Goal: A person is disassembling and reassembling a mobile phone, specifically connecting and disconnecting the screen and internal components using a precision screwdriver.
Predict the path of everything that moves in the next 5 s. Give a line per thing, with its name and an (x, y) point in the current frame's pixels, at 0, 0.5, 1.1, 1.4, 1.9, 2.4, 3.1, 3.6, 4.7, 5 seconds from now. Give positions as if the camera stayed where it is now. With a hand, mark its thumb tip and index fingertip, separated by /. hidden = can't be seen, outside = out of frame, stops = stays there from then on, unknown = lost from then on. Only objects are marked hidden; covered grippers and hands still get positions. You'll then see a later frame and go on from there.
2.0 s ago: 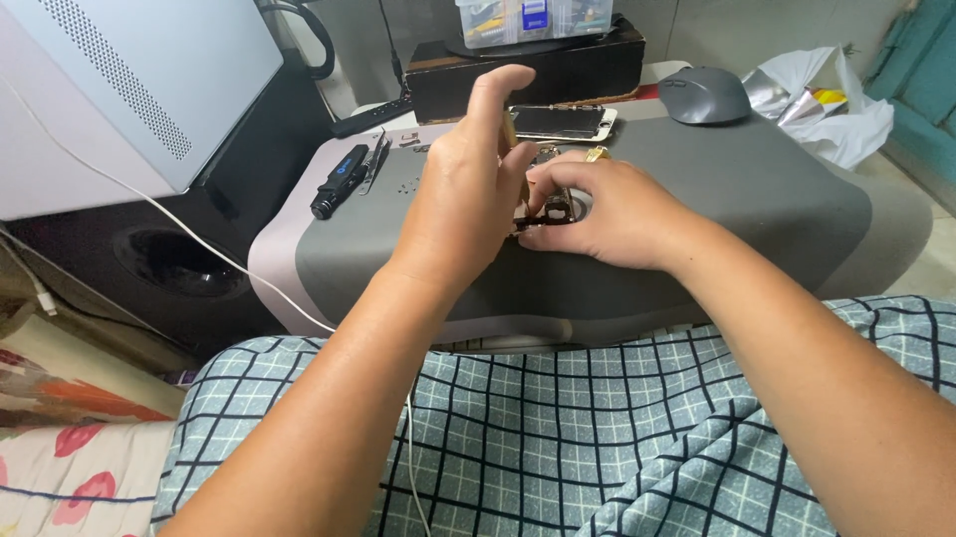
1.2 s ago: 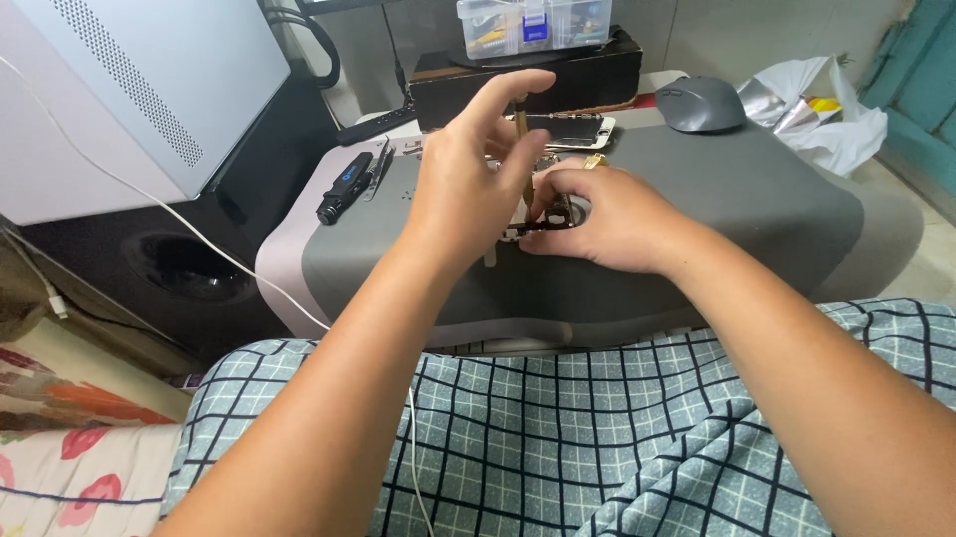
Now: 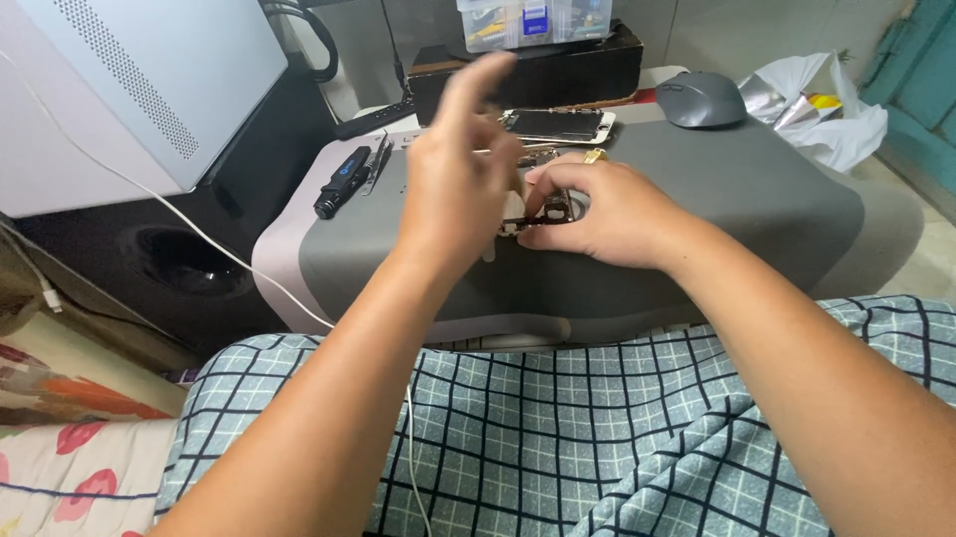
gold precision screwdriver: (509, 161) (412, 138) (369, 139) (372, 136) (370, 96) (402, 113) (400, 108) (431, 71) (488, 96) (489, 97)
left hand: (500, 152)/(502, 61) (403, 141)/(406, 119) (354, 141)/(360, 119) (360, 141)/(365, 119) (381, 101)/(384, 110) (400, 139)/(389, 130) (398, 137)/(385, 135) (468, 97)/(453, 104) (520, 124)/(523, 114) (519, 127)/(520, 120)
right hand: (528, 245)/(540, 225) (506, 203)/(528, 192) (565, 219)/(530, 162) (575, 207)/(537, 172) (553, 203)/(553, 160) (547, 214)/(545, 132) (547, 217)/(542, 139) (548, 215)/(539, 146) (542, 215)/(551, 137) (541, 217)/(551, 139)

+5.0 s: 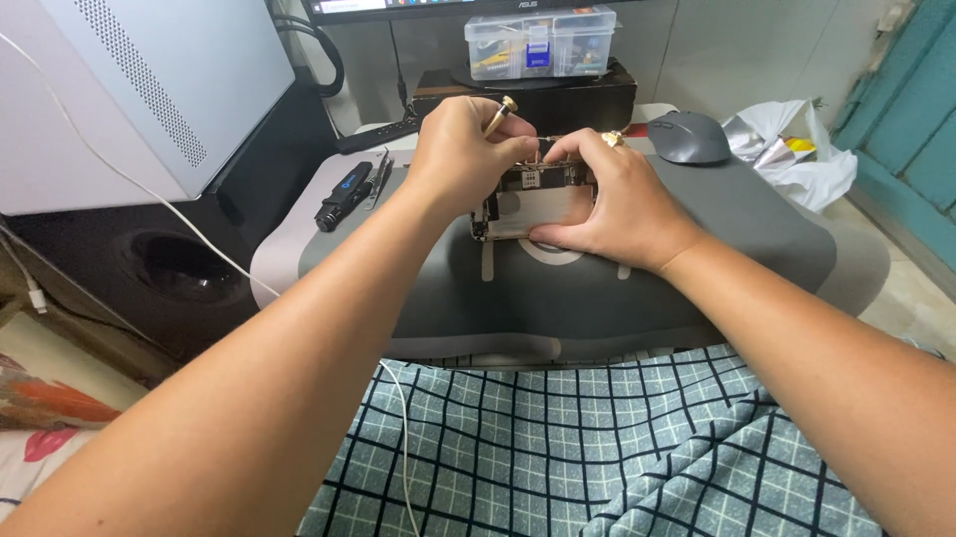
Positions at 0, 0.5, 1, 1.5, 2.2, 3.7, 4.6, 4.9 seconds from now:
gold precision screwdriver: (494, 122) (492, 126) (491, 118) (506, 110) (486, 124) (490, 126) (517, 131) (518, 134)

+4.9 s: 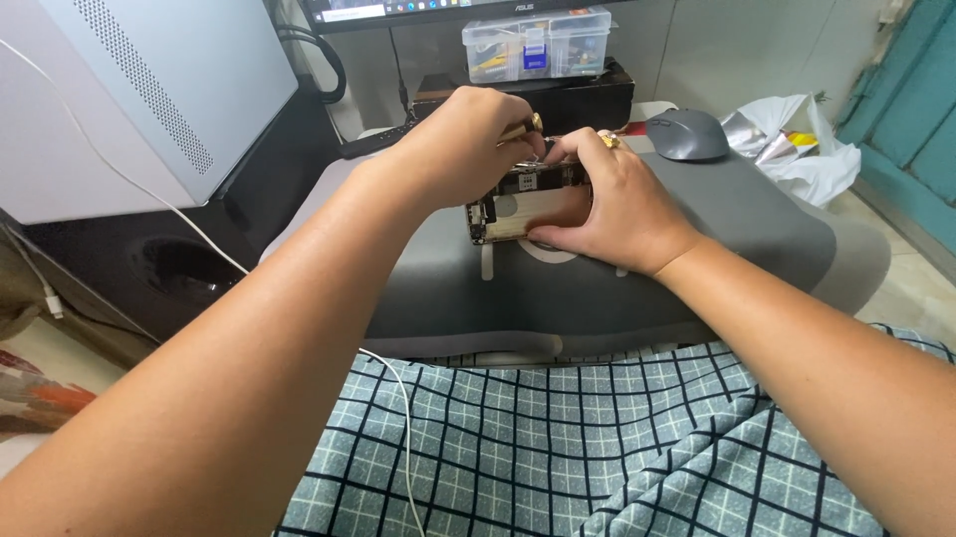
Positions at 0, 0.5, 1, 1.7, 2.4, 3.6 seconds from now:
gold precision screwdriver: (515, 133) (519, 132) (521, 133) (522, 111) (506, 114) (415, 218)
left hand: (523, 154)/(525, 152) (522, 155)/(528, 156) (532, 149)/(530, 153) (517, 166)/(525, 150) (520, 159)/(523, 145) (420, 160)/(448, 188)
right hand: (540, 233)/(557, 159) (540, 233)/(560, 156) (539, 231)/(562, 156) (539, 230)/(564, 157) (538, 230)/(561, 156) (522, 241)/(535, 191)

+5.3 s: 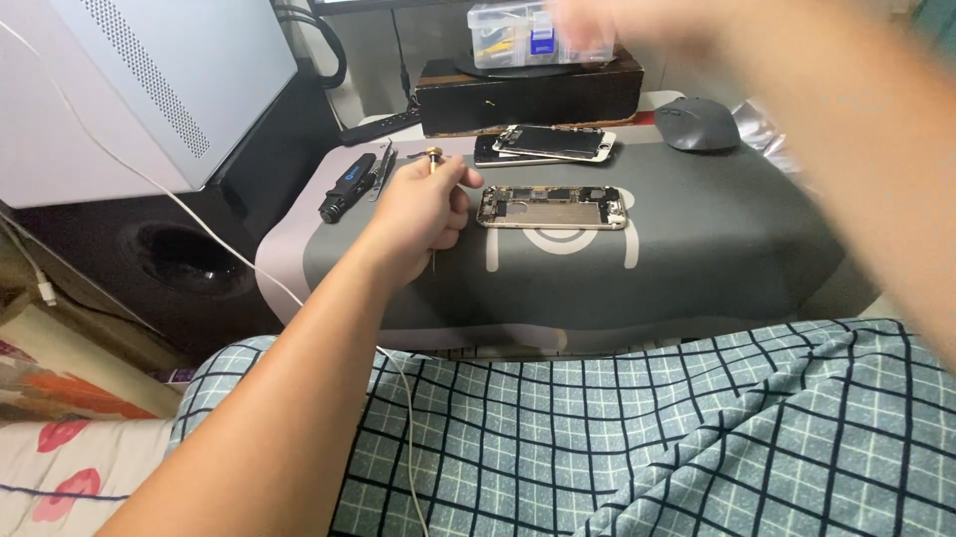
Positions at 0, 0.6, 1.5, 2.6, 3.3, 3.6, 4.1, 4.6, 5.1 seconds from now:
gold precision screwdriver: (433, 201) (541, 197) (441, 126) (516, 150) (488, 169) (495, 172) (500, 173) (509, 176) (512, 178)
open phone body with exposed internals: (553, 207) (585, 205) (692, 175) stops
white phone screen assembly: (554, 143) (575, 143) (632, 82) (564, 130) (573, 116) (579, 115) (579, 114) (586, 113) (588, 114)
left hand: (457, 159)/(475, 181) (554, 217)/(544, 215) (446, 134)/(438, 137) (534, 167)/(536, 159) (546, 166)/(537, 177) (550, 168)/(538, 174) (549, 170)/(533, 168) (557, 167)/(532, 165) (563, 172)/(534, 166)
right hand: (567, 55)/(563, 65) (596, 166)/(607, 128) (652, 85)/(621, 108) (578, 130)/(576, 101) (585, 125)/(571, 88) (584, 125)/(567, 85) (587, 120)/(574, 82) (594, 119)/(584, 83) (594, 120)/(586, 86)

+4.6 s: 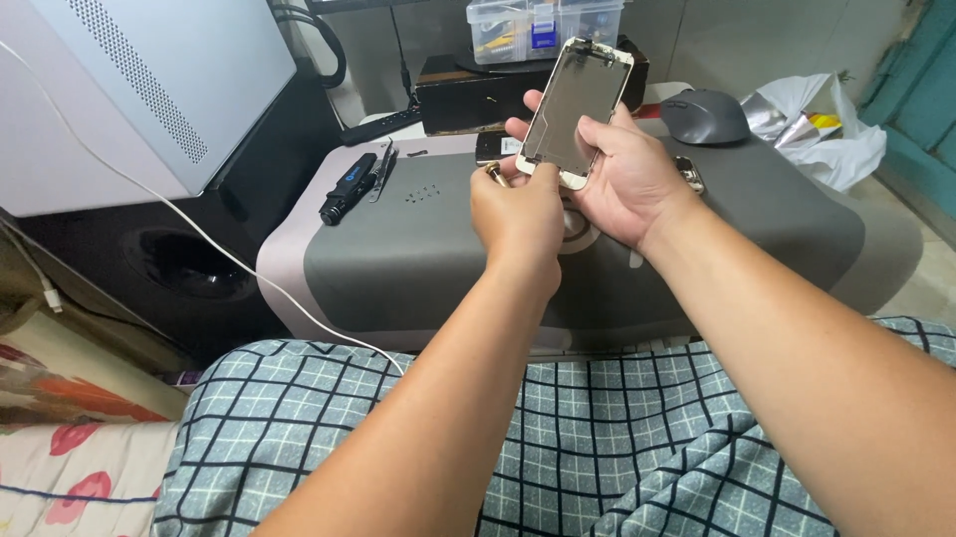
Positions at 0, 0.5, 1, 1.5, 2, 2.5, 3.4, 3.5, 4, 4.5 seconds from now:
gold precision screwdriver: (499, 178) (502, 180) (498, 180) (486, 177) (484, 178) (486, 179) (490, 178) (489, 176) (428, 130) (438, 113)
left hand: (547, 168)/(523, 166) (553, 173)/(524, 167) (550, 171)/(526, 169) (531, 166)/(526, 168) (528, 170)/(524, 172) (525, 165)/(527, 173) (528, 175)/(529, 182) (529, 171)/(529, 180) (409, 141)/(410, 144) (428, 132)/(434, 141)
right hand: (584, 119)/(574, 81) (583, 120)/(576, 84) (584, 122)/(574, 83) (582, 122)/(572, 77) (575, 122)/(563, 71) (575, 122)/(563, 72) (573, 128)/(557, 86) (576, 127)/(560, 84) (585, 117)/(566, 95) (569, 153)/(554, 92)

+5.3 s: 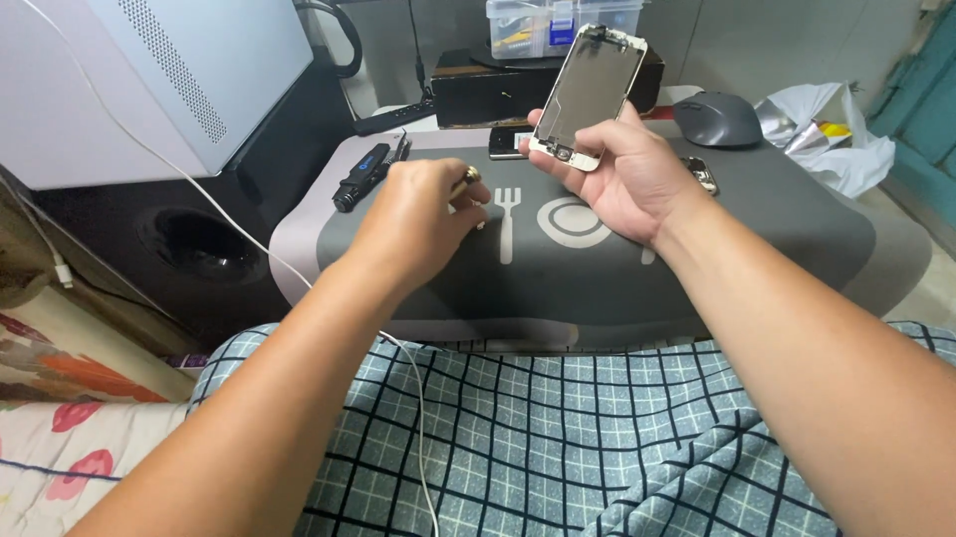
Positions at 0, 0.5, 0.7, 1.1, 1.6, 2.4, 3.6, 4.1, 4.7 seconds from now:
gold precision screwdriver: (459, 188) (443, 199) (443, 196) (494, 126) (509, 129) (512, 127) (487, 138) (435, 169) (341, 117)
small dark metal bracket: (481, 224) (474, 226) (469, 221) (538, 141) (553, 151) (554, 153) (548, 149) stops
left hand: (476, 217)/(476, 202) (457, 231)/(458, 218) (456, 220)/(449, 204) (526, 148)/(529, 139) (535, 147)/(537, 138) (534, 148)/(537, 139) (520, 147)/(512, 139) (440, 156)/(446, 163) (357, 120)/(341, 112)
right hand: (585, 142)/(571, 96) (581, 137)/(564, 89) (580, 142)/(563, 90) (572, 152)/(570, 87) (569, 153)/(568, 87) (568, 154)/(567, 85) (557, 153)/(568, 96) (573, 157)/(568, 99) (575, 157)/(568, 99)

